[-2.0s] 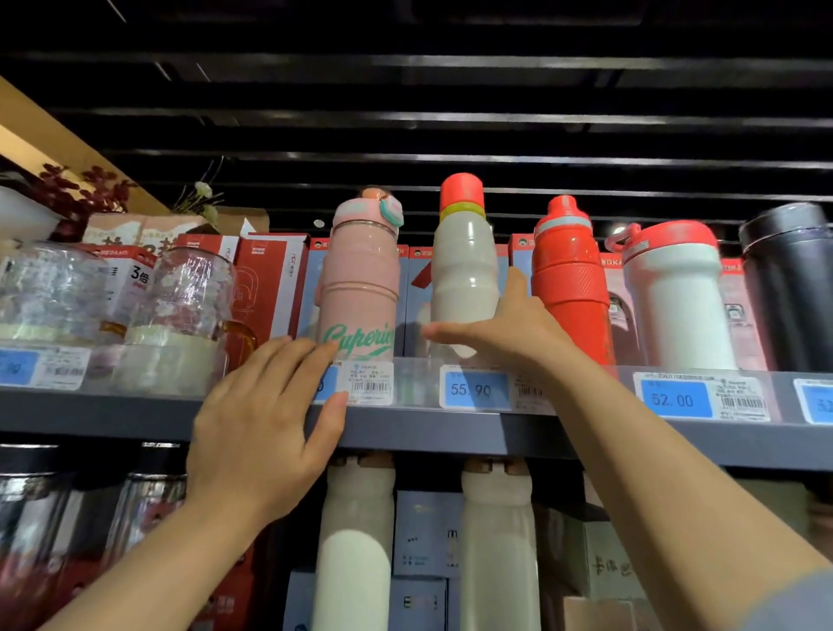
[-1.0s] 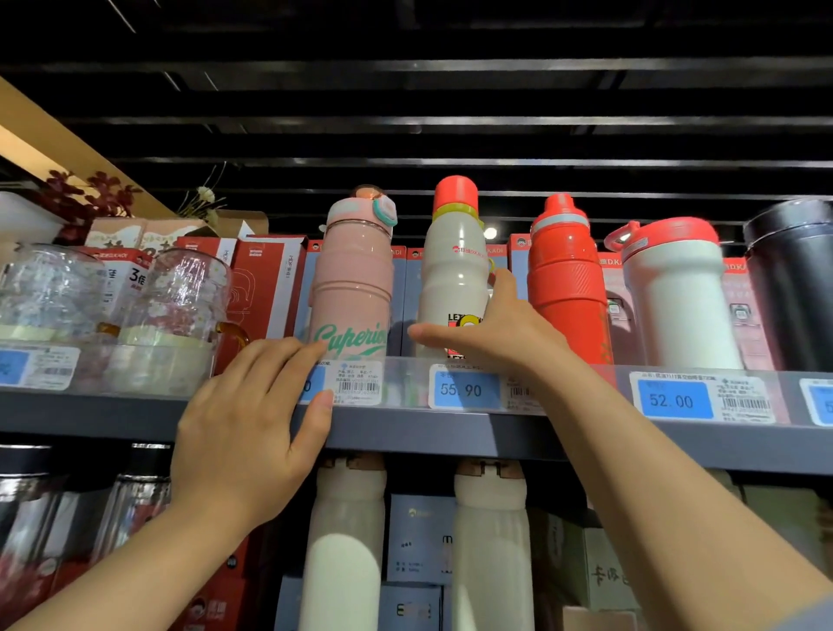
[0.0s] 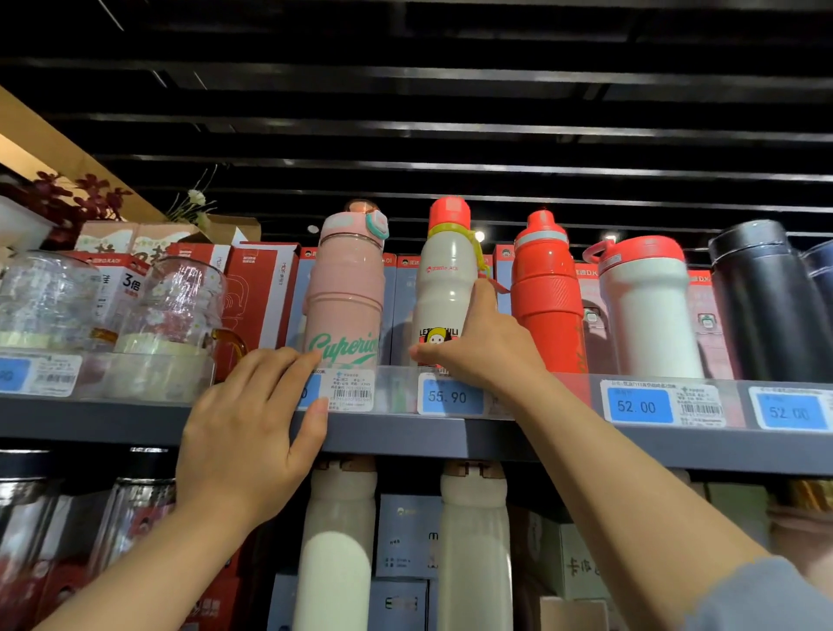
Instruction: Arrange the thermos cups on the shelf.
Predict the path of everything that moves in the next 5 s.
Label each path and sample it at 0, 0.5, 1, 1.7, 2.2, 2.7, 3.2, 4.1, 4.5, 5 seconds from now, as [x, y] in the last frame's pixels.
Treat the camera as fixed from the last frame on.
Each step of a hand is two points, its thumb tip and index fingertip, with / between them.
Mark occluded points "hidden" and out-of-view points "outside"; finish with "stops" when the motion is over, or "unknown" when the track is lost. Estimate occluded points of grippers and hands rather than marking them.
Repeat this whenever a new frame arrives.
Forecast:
white cherry-print tumbler with red lid: [649, 312] [649, 312] [649, 312] [649, 312] [649, 312] [646, 313] [666, 309] [650, 310] stops
left hand: [315, 393]/[308, 358] [314, 394]/[305, 359] [318, 392]/[307, 359] [317, 394]/[308, 360] [574, 410]/[544, 350] [616, 404]/[582, 365] stops
right hand: [407, 347]/[471, 289] [531, 345]/[574, 299] [501, 359]/[563, 319] [519, 360]/[577, 307] [562, 336]/[608, 278] [650, 358]/[666, 300] [659, 355]/[687, 319] [652, 362]/[659, 309] [741, 316]/[785, 257] [745, 352]/[809, 293]

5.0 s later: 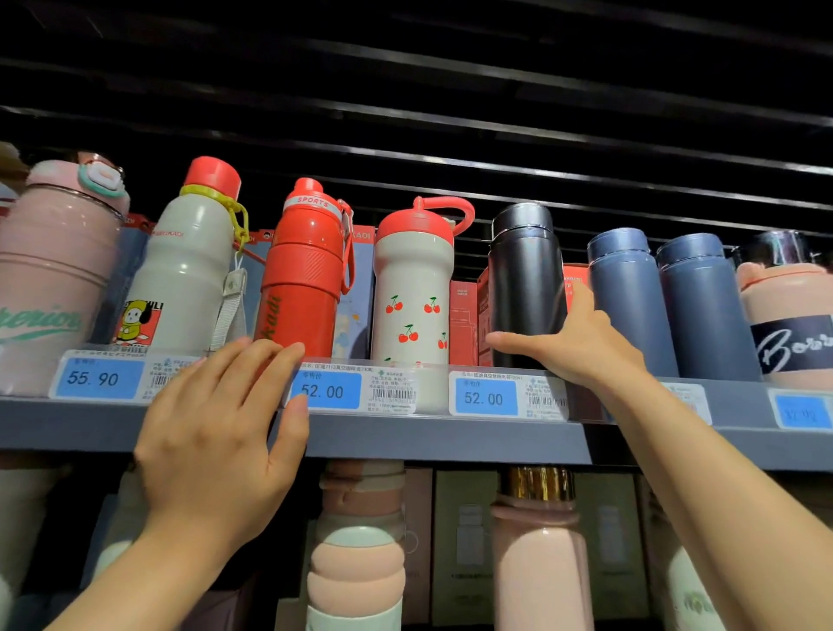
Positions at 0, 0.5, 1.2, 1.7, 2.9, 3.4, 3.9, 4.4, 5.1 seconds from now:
left hand: [290, 385]/[286, 341] [289, 386]/[285, 343] [288, 385]/[286, 344] [291, 385]/[286, 344] [289, 388]/[285, 344] [494, 396]/[467, 346] [529, 397]/[498, 362] stops
right hand: [487, 336]/[570, 280] [484, 335]/[564, 278] [487, 348]/[556, 282] [498, 348]/[552, 294] [497, 347]/[551, 286] [496, 357]/[549, 289] [631, 319]/[678, 269] [601, 346]/[665, 283] [606, 345]/[665, 286]

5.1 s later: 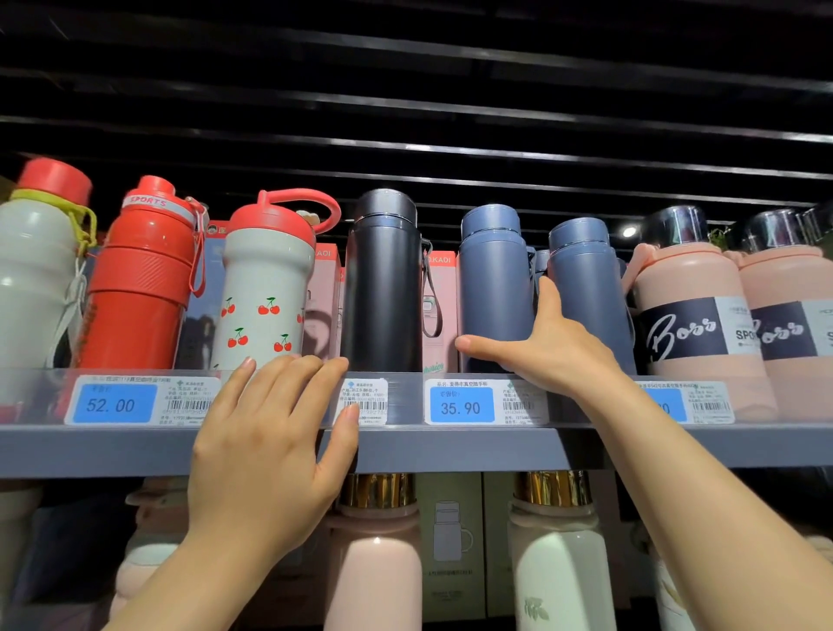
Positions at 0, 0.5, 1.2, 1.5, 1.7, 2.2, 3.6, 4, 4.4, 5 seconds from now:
left hand: [340, 402]/[330, 366] [339, 402]/[328, 366] [524, 407]/[490, 361] [519, 403]/[487, 362] [518, 405]/[488, 365] [521, 406]/[490, 368] outside outside outside outside
right hand: [457, 341]/[539, 274] [456, 339]/[534, 273] [586, 330]/[637, 269] [566, 350]/[618, 284] [566, 346]/[616, 285] [566, 344]/[623, 286] outside outside outside outside

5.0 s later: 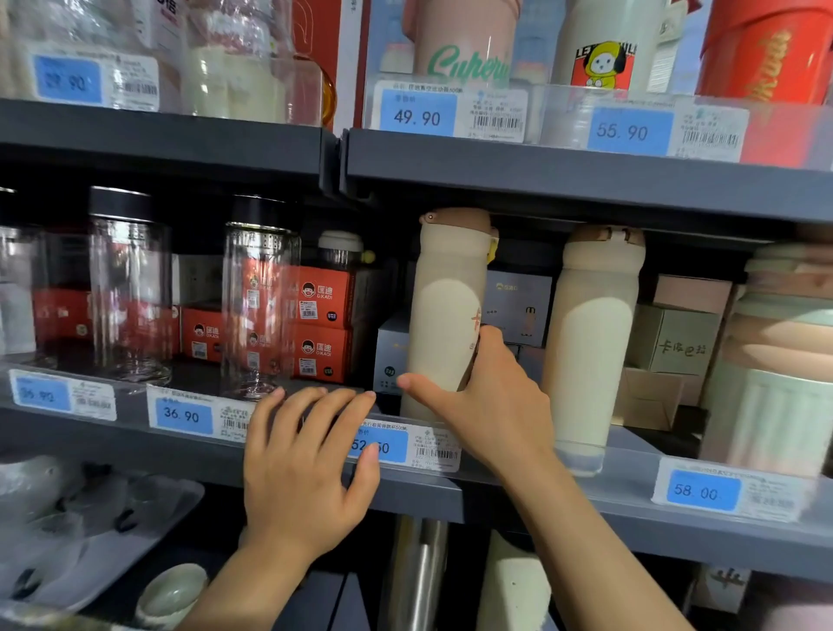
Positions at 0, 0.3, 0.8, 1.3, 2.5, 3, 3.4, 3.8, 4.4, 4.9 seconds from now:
cream capybara thermos with brown lid: [590, 345] [590, 345] [590, 345] [590, 345] [579, 341] [581, 341] [579, 339] [572, 338] [557, 337] [562, 334]
left hand: [365, 433]/[358, 393] [364, 431]/[357, 394] [363, 429]/[356, 396] [363, 431]/[356, 396] [361, 426]/[351, 391] [361, 427]/[352, 393] [361, 427]/[352, 394] [361, 427]/[352, 392] [360, 426]/[353, 390] [594, 493]/[578, 420]
right hand: [397, 375]/[461, 342] [414, 377]/[458, 339] [406, 378]/[454, 349] [401, 382]/[458, 346] [530, 383]/[601, 336] [512, 385]/[601, 343] [543, 398]/[595, 340] [524, 403]/[584, 344] [509, 400]/[572, 340] [767, 421]/outside

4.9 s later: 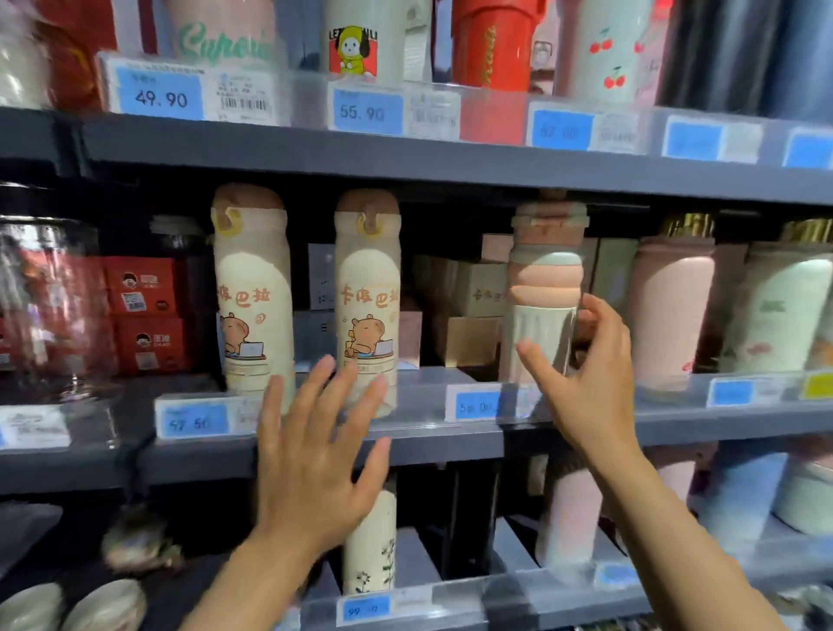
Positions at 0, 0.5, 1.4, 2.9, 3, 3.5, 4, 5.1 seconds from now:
cream capybara thermos with brown lid: [254, 293] [254, 293] [254, 293] [254, 293] [254, 293] [254, 293] [247, 298] [663, 289]
pink and mint rabbit bottle: [543, 297] [538, 296] [521, 294] [501, 295] stops
left hand: [380, 422]/[373, 366] [463, 404]/[444, 361] [457, 407]/[442, 366] [460, 406]/[443, 367] [458, 409]/[446, 367] [272, 333]/[160, 273] [281, 342]/[183, 270] [602, 388]/[573, 364]
right hand: [521, 344]/[581, 295] [508, 346]/[544, 303] [517, 365]/[538, 304] [496, 353]/[536, 293] [521, 334]/[560, 277] [356, 332]/[415, 263] [325, 348]/[377, 305] [739, 344]/[756, 305]

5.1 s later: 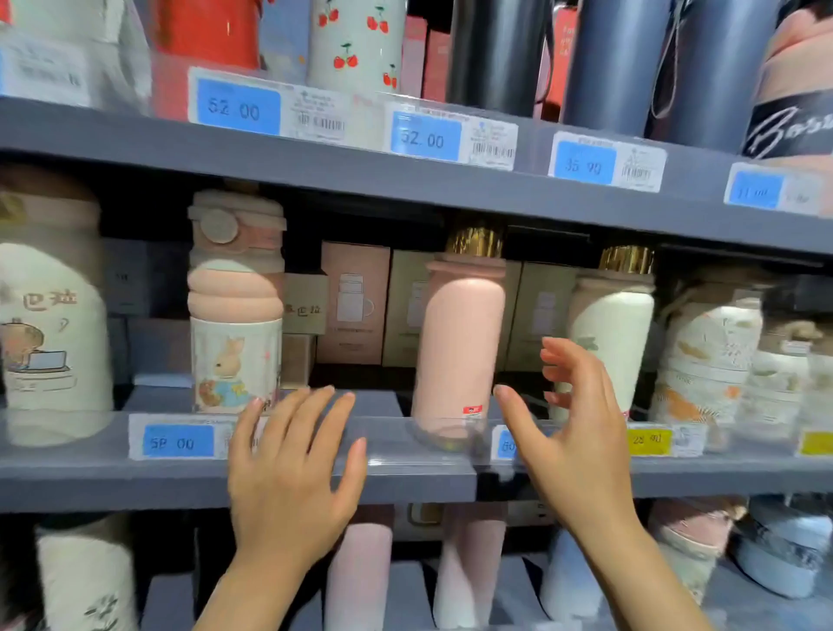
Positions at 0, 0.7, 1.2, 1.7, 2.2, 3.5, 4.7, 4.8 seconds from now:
pink floral thermos with gold cap: [459, 338] [451, 334] [449, 334] [443, 333] [437, 332] [427, 331] stops
cream floral thermos with gold cap: [607, 332] [607, 332] [607, 332] [607, 332] [607, 332] [601, 336] [559, 332] [558, 331]
right hand: [498, 386]/[534, 340] [412, 368]/[464, 327] [413, 382]/[465, 322] [419, 379]/[454, 333] [408, 391]/[451, 335] [558, 369]/[648, 316] [537, 386]/[571, 330] [519, 375]/[570, 332]

